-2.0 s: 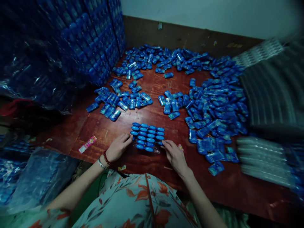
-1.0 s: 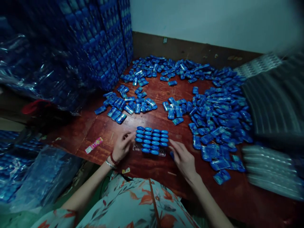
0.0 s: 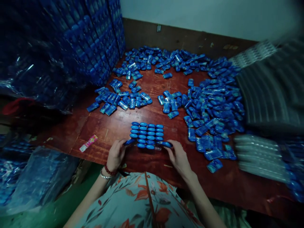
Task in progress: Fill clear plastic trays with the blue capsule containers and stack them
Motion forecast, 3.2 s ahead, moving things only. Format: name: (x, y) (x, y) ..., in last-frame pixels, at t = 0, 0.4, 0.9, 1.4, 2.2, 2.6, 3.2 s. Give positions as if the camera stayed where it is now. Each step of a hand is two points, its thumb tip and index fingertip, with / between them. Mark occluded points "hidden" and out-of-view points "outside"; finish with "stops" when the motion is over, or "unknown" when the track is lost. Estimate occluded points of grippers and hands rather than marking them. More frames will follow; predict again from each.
blue capsule container: (165, 144) (159, 144) stops
blue capsule container: hidden hidden hidden hidden (116, 135) (119, 144) (130, 145)
blue capsule container: (173, 114) (173, 114) (173, 114) (173, 114) (168, 151) (160, 149) (157, 149)
blue capsule container: hidden hidden (122, 105) (122, 104) (119, 115) stops
left hand: (125, 146)/(128, 140) (129, 145)/(135, 142) (129, 147)/(137, 142) (130, 99)/(126, 95) (113, 132)/(113, 127) (114, 145)/(116, 140) (124, 149)/(131, 143)
right hand: (167, 148)/(164, 143) (162, 147)/(156, 147) (162, 148)/(158, 141) (171, 112)/(176, 109) (171, 153)/(171, 148) (165, 153)/(160, 147) (167, 154)/(158, 148)

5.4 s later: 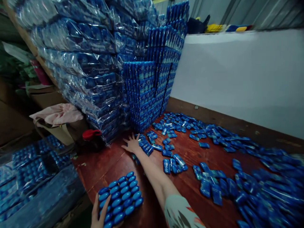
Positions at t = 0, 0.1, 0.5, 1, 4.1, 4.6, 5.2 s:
clear tray of blue capsule containers: hidden (119, 196) (121, 154) (128, 136) (139, 53) (139, 52) hidden
right hand: (122, 145)/(124, 139) (129, 143)/(131, 137) (158, 162)/(156, 155) (171, 178)/(166, 170) unknown

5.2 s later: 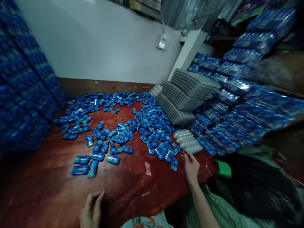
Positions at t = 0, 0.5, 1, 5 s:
pile of loose blue capsule containers: (128, 127) (128, 127) (128, 127) (118, 122)
left hand: (104, 195)/(103, 194) (115, 190)/(115, 186) (132, 182)/(135, 183) (78, 101)/(75, 100)
right hand: (186, 153)/(184, 149) (185, 142)/(186, 143) (185, 144)/(185, 142) (134, 94)/(136, 94)

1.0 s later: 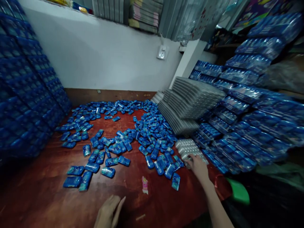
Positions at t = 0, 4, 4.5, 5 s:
pile of loose blue capsule containers: (128, 136) (117, 130) (113, 128) (111, 132)
left hand: (122, 202)/(126, 202) (81, 109)/(78, 108) (90, 109)/(89, 110) (101, 106)/(99, 105)
right hand: (187, 158)/(188, 155) (135, 102)/(138, 102) (125, 104)/(125, 106) (104, 106)/(105, 105)

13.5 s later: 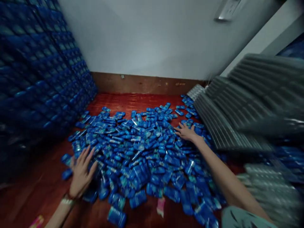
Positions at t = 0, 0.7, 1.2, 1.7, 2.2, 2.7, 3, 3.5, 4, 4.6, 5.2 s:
pile of loose blue capsule containers: (140, 149) (124, 193) (118, 196) stops
small stack of clear plastic trays: (271, 190) (271, 190) (267, 193) (164, 159) (109, 178) (105, 188) (97, 186) (92, 184) (90, 185) (97, 185) (99, 183)
clear plastic tray: hidden hidden hidden hidden hidden hidden (86, 201) (92, 147) (88, 146) stops
clear plastic tray: hidden hidden hidden hidden hidden hidden hidden hidden hidden (85, 211) (132, 147)
right hand: (173, 132)/(173, 127) (165, 180)/(165, 164) (282, 215)/(280, 211) (173, 207)/(175, 201) outside outside (113, 199)/(114, 205) (91, 170)/(94, 168) (78, 224)/(85, 222) (107, 194)/(106, 197) (90, 218)/(93, 213)

